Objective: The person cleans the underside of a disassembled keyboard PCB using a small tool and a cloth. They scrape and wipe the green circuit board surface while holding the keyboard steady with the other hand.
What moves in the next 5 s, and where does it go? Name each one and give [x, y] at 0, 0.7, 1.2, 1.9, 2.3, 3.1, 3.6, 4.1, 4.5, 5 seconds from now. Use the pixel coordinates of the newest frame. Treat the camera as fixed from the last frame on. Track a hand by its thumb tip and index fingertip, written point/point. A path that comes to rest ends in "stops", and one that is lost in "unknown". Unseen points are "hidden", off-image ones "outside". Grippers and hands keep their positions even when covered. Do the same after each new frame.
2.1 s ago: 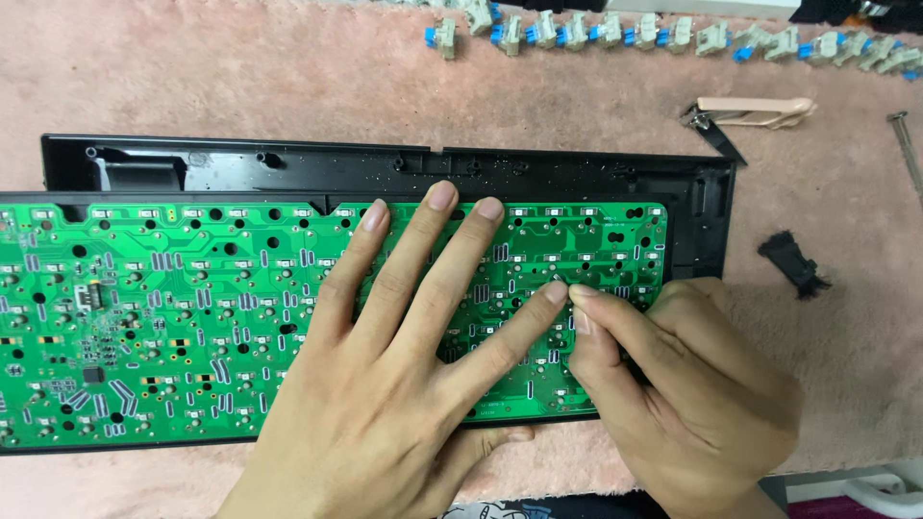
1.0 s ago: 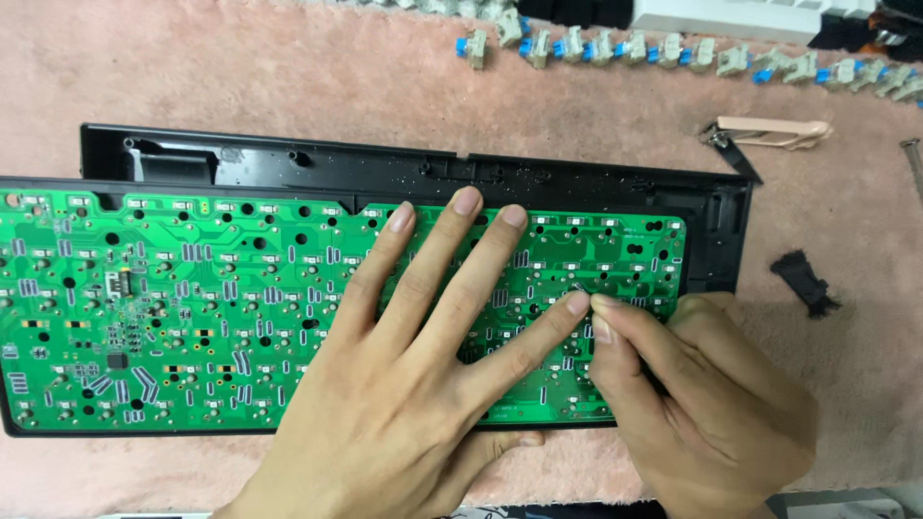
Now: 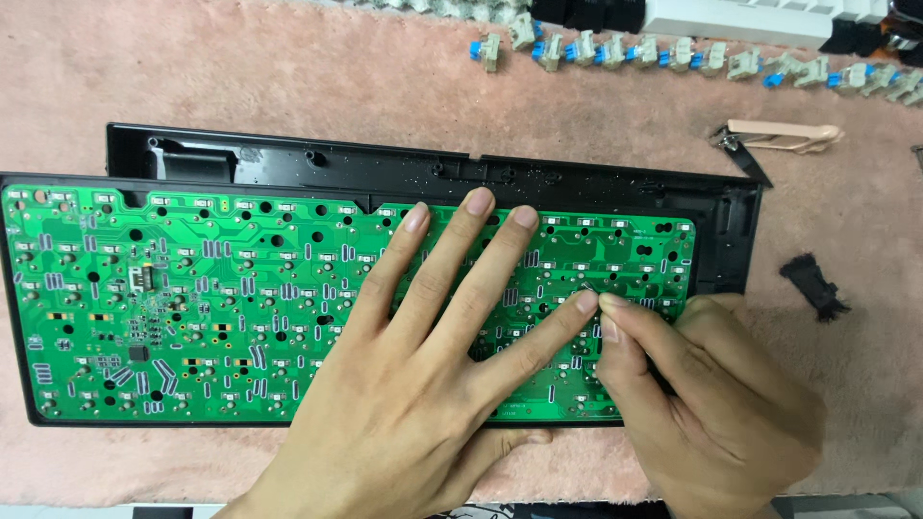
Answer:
green keyboard PCB in black frame: [350, 310] [360, 312] [366, 313] [366, 314] [368, 315] [356, 320] [336, 313] [335, 295] [342, 290] [349, 290]
small silver precision screwdriver: [598, 300] [601, 301] [599, 303] [599, 309] [597, 306] [596, 310] [588, 302] [583, 298] [577, 294] [576, 292]
left hand: [529, 434]/[599, 295] [550, 434]/[604, 298] [553, 435]/[603, 299] [558, 438]/[601, 303] [557, 436]/[599, 302] [534, 419]/[589, 304] [556, 404]/[578, 292] [566, 392]/[572, 281] [568, 387]/[572, 273] [568, 398]/[575, 275]
right hand: [623, 302]/[615, 298] [630, 306]/[621, 323] [627, 309]/[621, 312] [629, 312]/[618, 314] [621, 316]/[617, 307] [613, 332]/[606, 311] [607, 320]/[603, 300] [605, 308]/[598, 301] stops

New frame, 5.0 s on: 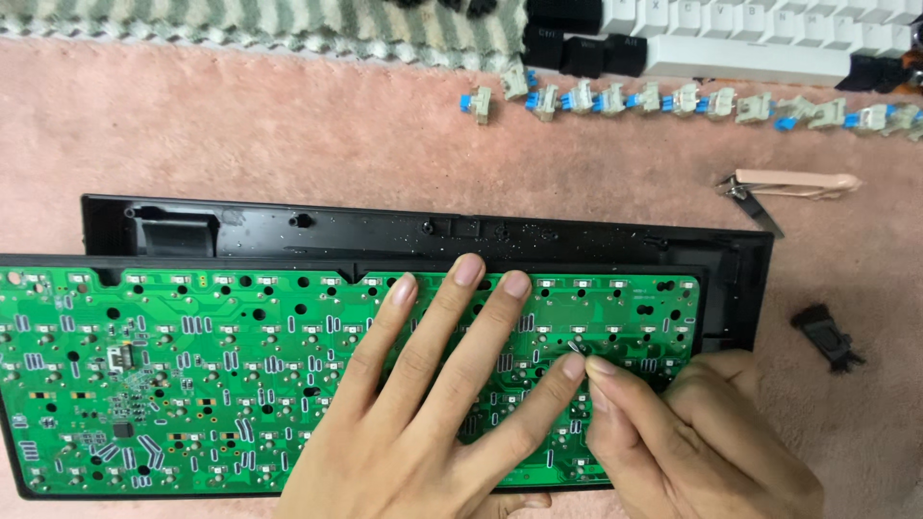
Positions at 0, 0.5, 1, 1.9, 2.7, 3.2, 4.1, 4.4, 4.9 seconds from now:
green keyboard PCB in black frame: [336, 378] [323, 400] [315, 432] [311, 403] [301, 445] [334, 463] outside outside outside
small silver precision screwdriver: [581, 353] [787, 437] [808, 430] [738, 422] [713, 446] outside hidden hidden hidden
left hand: [573, 502]/[580, 355] outside/[548, 387] outside/[486, 315] outside/[509, 344] outside/[460, 418] outside/[491, 399] unknown
right hand: [609, 371]/[600, 361] [743, 395]/[746, 367] [769, 410]/[740, 387] [688, 379]/[692, 374] [642, 388]/[654, 391] outside [739, 387]/[707, 366] [684, 417]/[703, 485] outside

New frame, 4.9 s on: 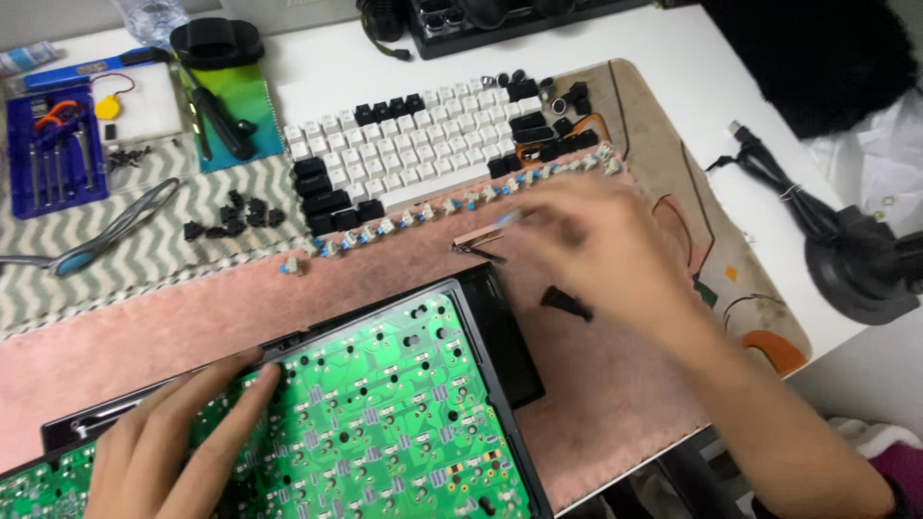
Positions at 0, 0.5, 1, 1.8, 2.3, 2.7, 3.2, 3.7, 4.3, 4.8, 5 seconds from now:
green keyboard PCB in black frame: [245, 469] [243, 456] [251, 466] [259, 456] [242, 447] [244, 441] [245, 446] [246, 442] [248, 443] [222, 455] [224, 458]
small silver precision screwdriver: hidden [640, 150] [608, 219] [541, 362] [522, 332] [486, 364] [454, 374] [447, 380] [409, 365] [414, 368] [420, 367]
grey key switch with blue stem: [511, 221] [619, 177] [598, 170] [585, 180] [585, 180] [585, 180] [585, 180] hidden hidden hidden hidden
left hand: [276, 500]/[274, 371] [344, 491]/[316, 355] [397, 518]/[321, 347] [390, 510]/[324, 348] [385, 492]/[345, 361] [396, 444]/[382, 367] [411, 448]/[396, 362] [407, 437]/[388, 360] [402, 446]/[390, 359] [380, 433]/[376, 363] [358, 409]/[368, 367]
right hand: [509, 236]/[502, 209] [628, 193]/[628, 142] [596, 180]/[606, 147] [501, 373]/[505, 364] [487, 340]/[483, 338] [463, 370]/[467, 356] [436, 357]/[421, 359] [428, 361]/[424, 365] [424, 361]/[421, 369] [433, 363]/[429, 370] [438, 367]/[434, 366]

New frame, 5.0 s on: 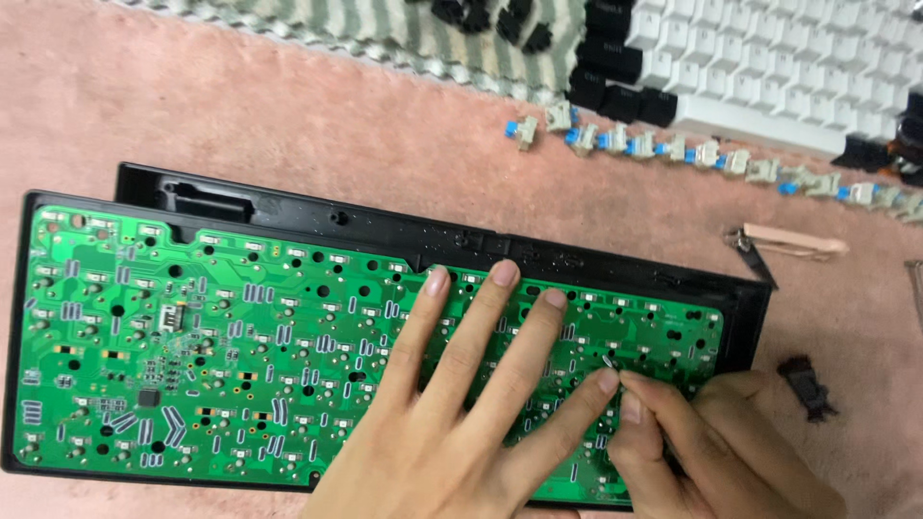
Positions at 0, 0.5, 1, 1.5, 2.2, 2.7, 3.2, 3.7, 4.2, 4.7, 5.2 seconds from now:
green keyboard PCB in black frame: [358, 368] [362, 361] [381, 367] [393, 365] [396, 366] [400, 369] [401, 366] [399, 369] [407, 371] [390, 372] [397, 370]
left hand: [575, 424]/[613, 371] [582, 429]/[618, 369] [608, 465]/[628, 366] [608, 451]/[632, 365] outside/[628, 372] [629, 518]/[629, 373] outside/[630, 371] [630, 517]/[630, 371] [627, 518]/[631, 372] stops

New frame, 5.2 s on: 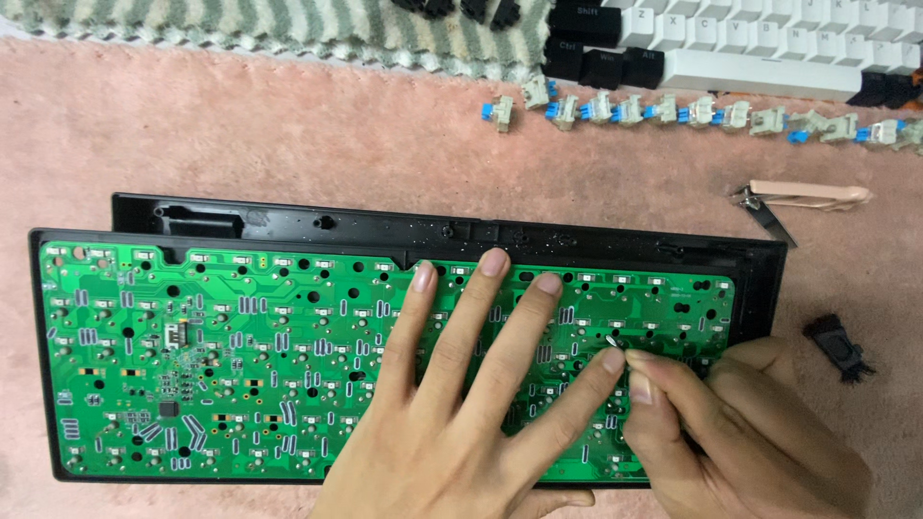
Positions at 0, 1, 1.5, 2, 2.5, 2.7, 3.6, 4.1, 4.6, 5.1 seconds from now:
green keyboard PCB in black frame: [382, 368] [401, 364] [402, 365] [406, 365] [401, 366] [401, 367] [398, 368] [397, 366] [403, 366] [404, 364]
left hand: [615, 501]/[623, 349] [623, 467]/[636, 350] [615, 485]/[634, 352] [629, 487]/[631, 350] [626, 491]/[629, 351] [625, 492]/[628, 350] [625, 492]/[623, 350] [625, 487]/[622, 349] [634, 492]/[631, 355] [634, 493]/[630, 355]

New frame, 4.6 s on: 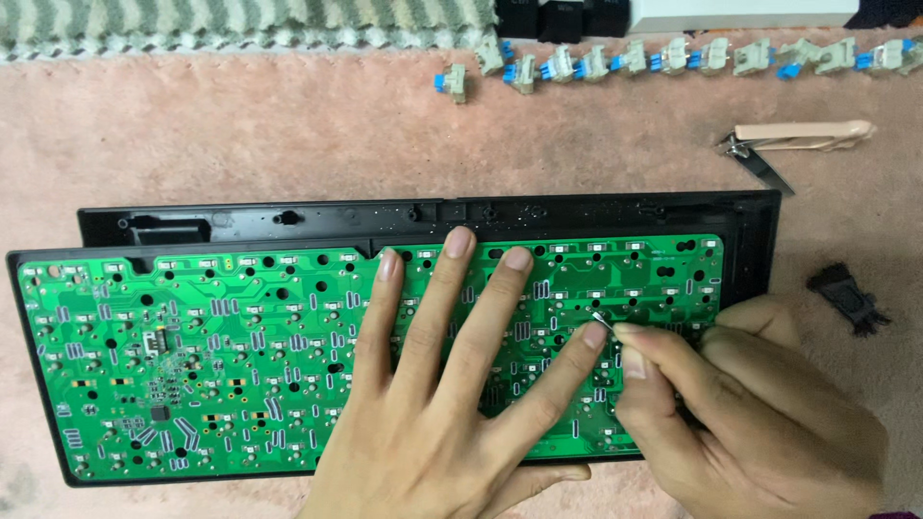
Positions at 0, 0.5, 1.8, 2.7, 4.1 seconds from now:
small silver precision screwdriver: [606, 323] [601, 317] [603, 317] [603, 315] [784, 392]
left hand: [614, 468]/[604, 328] [616, 469]/[605, 327] [610, 477]/[606, 329] [615, 475]/[607, 329] [617, 508]/[618, 333]
right hand: [647, 332]/[625, 332] [636, 329]/[618, 327] [636, 332]/[621, 326] [642, 331]/[619, 325] [703, 358]/[709, 316]

